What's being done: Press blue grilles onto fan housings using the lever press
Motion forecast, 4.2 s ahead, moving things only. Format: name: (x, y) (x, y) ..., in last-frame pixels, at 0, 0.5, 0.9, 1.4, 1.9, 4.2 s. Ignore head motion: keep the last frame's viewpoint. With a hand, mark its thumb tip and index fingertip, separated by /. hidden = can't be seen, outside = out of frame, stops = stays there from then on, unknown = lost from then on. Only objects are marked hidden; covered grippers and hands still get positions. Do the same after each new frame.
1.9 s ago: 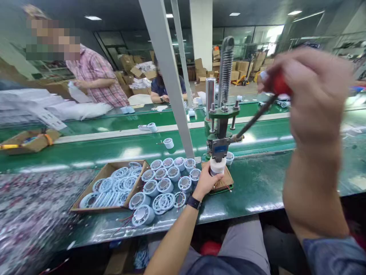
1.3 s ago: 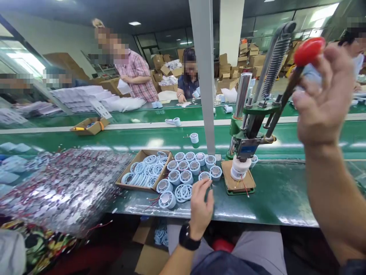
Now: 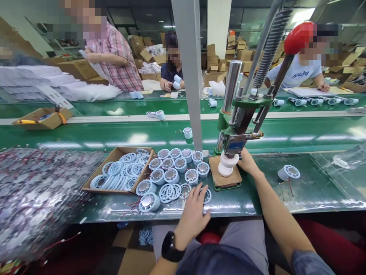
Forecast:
light blue fan housing: (239, 157) (226, 204) (209, 205) (208, 204) (208, 204) (224, 167)
round blue grille: (205, 196) (204, 196) (209, 202) (208, 202) (208, 202) hidden
left hand: (204, 206)/(207, 185) (206, 203)/(204, 188) (206, 211)/(211, 190) (207, 209)/(207, 189) (207, 210)/(207, 191) (140, 152)/(138, 149)
right hand: (231, 152)/(233, 147) (235, 215)/(217, 203) (212, 213)/(210, 184) (215, 213)/(208, 185) (215, 212)/(207, 186) (244, 155)/(257, 136)

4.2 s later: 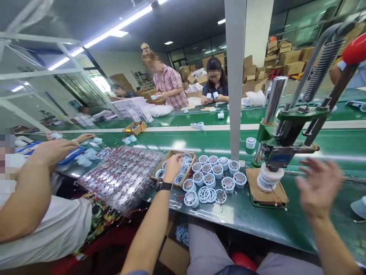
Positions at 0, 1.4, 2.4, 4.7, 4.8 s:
light blue fan housing: (250, 143) (307, 169) (246, 217) (267, 182) (267, 182)
light blue fan housing: (228, 185) (228, 185) (228, 185) (246, 214) (251, 209)
round blue grille: (182, 159) (248, 216) (244, 218) hidden hidden
left hand: (189, 157)/(188, 154) (244, 221)/(253, 204) (243, 224)/(243, 198) (244, 217)/(248, 198) (252, 218)/(251, 197)
right hand: (292, 171)/(311, 152) (309, 182)/(301, 178) (245, 225)/(253, 201) (357, 89)/(352, 53) (331, 143)/outside

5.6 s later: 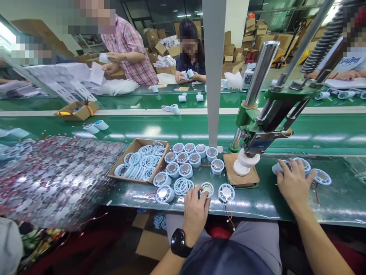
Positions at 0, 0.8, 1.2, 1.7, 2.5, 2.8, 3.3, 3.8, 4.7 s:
press lever with red knob: outside outside outside outside outside outside (364, 7) stops
light blue fan housing: (280, 168) (304, 172) stops
light blue fan housing: (226, 193) (227, 196) (226, 197) (225, 196) (246, 167) (246, 167) (246, 167) (268, 161) (283, 167)
light blue fan housing: (217, 167) (217, 167) (217, 167) (217, 167) (220, 167) (218, 175) (223, 184) (223, 184) (224, 201)
round blue grille: (206, 190) (227, 194) (226, 194) (225, 194) hidden hidden hidden (269, 159) (285, 165)
round blue grille: hidden hidden hidden hidden hidden hidden (185, 186) (198, 184) (224, 198)
left hand: (207, 197)/(209, 193) (224, 202)/(229, 180) (223, 202)/(223, 183) (227, 200)/(226, 184) (223, 167)/(226, 156) (219, 179)/(225, 170) (197, 199)/(200, 191) (199, 191)/(201, 182) (218, 206)/(224, 189)
right hand: (280, 168)/(277, 162) (229, 202)/(234, 183) (228, 203)/(238, 182) (256, 189)/(249, 164) unknown

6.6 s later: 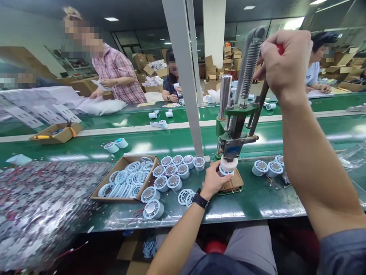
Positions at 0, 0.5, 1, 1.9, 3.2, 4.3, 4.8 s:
press lever with red knob: (277, 52) hidden hidden (279, 57) (279, 57) (268, 63) (278, 217)
light blue fan housing: (226, 170) (226, 172) (226, 172) (243, 162) (253, 170) stops
light blue fan housing: (199, 163) (199, 163) (199, 163) (199, 163) (217, 209) (227, 170) (227, 172)
round blue grille: hidden hidden (203, 198) (204, 197) (217, 207) hidden hidden
left hand: (229, 175)/(226, 162) (210, 194)/(210, 181) (205, 204)/(204, 191) (202, 181)/(202, 170) (212, 216)/(213, 195) (231, 174)/(229, 163) (195, 174)/(193, 164)

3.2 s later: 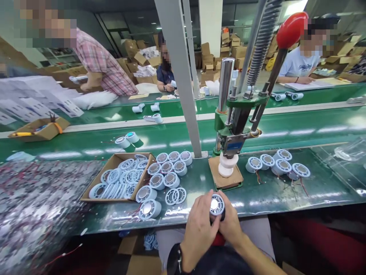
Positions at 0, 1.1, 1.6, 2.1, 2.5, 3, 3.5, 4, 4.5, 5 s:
press lever with red knob: (292, 30) (277, 41) (284, 219) (282, 36) (289, 30) stops
light blue fan housing: (216, 206) (226, 166) (227, 168) (227, 168) (229, 168) (261, 178) (267, 181) stops
light blue fan housing: (180, 168) (180, 168) (183, 170) (186, 172) (207, 182) (207, 184) (207, 200) (228, 203) (211, 204) (210, 204)
round blue grille: (216, 204) hidden hidden hidden hidden (262, 176) (268, 179) stops
round blue grille: (172, 196) (172, 196) (172, 196) (172, 196) (172, 196) (174, 196) (180, 202) (205, 197) (210, 202) (210, 201)
left hand: (211, 213)/(212, 193) (231, 170)/(229, 158) (193, 171)/(191, 160) (192, 180)/(193, 174) (208, 200)/(212, 189) (173, 208)/(177, 196) (183, 208)/(183, 208) (205, 205)/(206, 188) (211, 208)/(203, 187) (214, 208)/(210, 192)
right hand: (213, 212)/(217, 192) outside/(259, 29) (293, 232)/(286, 224) (281, 81)/(300, 33) (223, 166)/(237, 152) (258, 181)/(258, 170) (201, 202)/(198, 200) (226, 207)/(226, 195) (212, 208)/(214, 188) (216, 210)/(209, 193)

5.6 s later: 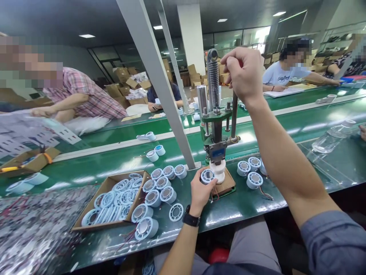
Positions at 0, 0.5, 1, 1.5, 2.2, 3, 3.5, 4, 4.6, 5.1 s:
press lever with red knob: (237, 65) (242, 68) (293, 128) (236, 66) (236, 66) (236, 66) (236, 66) (236, 66) (236, 66) (290, 118)
light blue fan housing: (208, 177) (218, 171) (218, 174) (218, 176) (250, 183) stops
light blue fan housing: (168, 195) (168, 195) (168, 195) (168, 195) (168, 191) (215, 206) (215, 209) (206, 211) (204, 180) (217, 172)
round blue grille: (208, 176) hidden hidden hidden (251, 182) stops
round blue grille: (176, 212) (176, 212) (176, 212) (176, 212) (184, 197) (197, 198) (195, 199) (205, 209) (204, 178) hidden
left hand: (217, 178)/(210, 168) (224, 176)/(217, 161) (220, 187)/(211, 169) (181, 219)/(183, 208) (177, 205)/(177, 190) (197, 210)/(195, 192) (196, 203)/(192, 189) (201, 219)/(203, 194) (209, 188)/(206, 174) (222, 179)/(217, 162)
right hand: (232, 47)/(221, 65) (244, 62)/(231, 71) (272, 134)/(267, 125) (221, 172)/(232, 156) (244, 192)/(240, 178) (215, 209)/(205, 206) (211, 215)/(207, 206) (209, 219)/(205, 191) (248, 84)/(234, 89) (269, 90)/(247, 88)

